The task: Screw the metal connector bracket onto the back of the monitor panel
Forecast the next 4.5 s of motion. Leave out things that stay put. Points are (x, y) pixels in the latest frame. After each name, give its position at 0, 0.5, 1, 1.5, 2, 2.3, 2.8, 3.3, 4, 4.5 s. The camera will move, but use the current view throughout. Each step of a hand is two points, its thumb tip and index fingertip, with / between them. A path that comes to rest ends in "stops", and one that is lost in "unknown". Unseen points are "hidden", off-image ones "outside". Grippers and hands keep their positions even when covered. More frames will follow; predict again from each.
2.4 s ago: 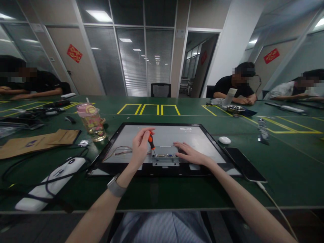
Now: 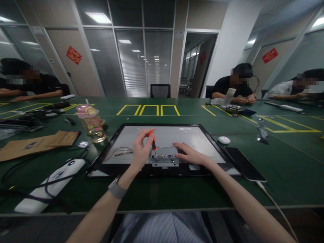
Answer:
right hand: (175, 155)/(171, 146) (175, 155)/(171, 146) (175, 155)/(172, 146) (175, 155)/(172, 146) (175, 155)/(171, 146) (175, 155)/(171, 147) (175, 155)/(172, 147) (175, 155)/(172, 146) (176, 162)/(172, 145) (175, 162)/(172, 146)

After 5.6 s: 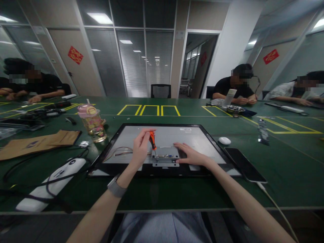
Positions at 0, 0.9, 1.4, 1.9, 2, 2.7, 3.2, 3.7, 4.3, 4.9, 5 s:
left hand: (149, 132)/(155, 132) (152, 133)/(156, 131) (157, 137)/(158, 132) (156, 136)/(156, 133) (153, 134)/(156, 132) (150, 133)/(155, 128) (153, 134)/(156, 130) (153, 134)/(155, 130) (155, 135)/(155, 131) (151, 134)/(156, 130) (149, 133)/(155, 127)

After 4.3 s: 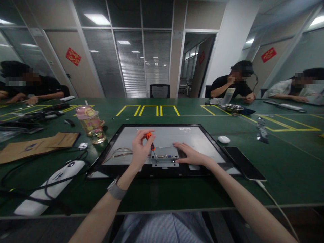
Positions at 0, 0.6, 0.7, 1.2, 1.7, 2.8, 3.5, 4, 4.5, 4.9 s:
left hand: (154, 136)/(154, 132) (150, 134)/(155, 130) (148, 134)/(154, 128) (147, 133)/(153, 128) (149, 133)/(154, 130) (147, 133)/(155, 132) (154, 136)/(156, 136) (154, 136)/(155, 136) (150, 133)/(155, 130) (151, 135)/(156, 131)

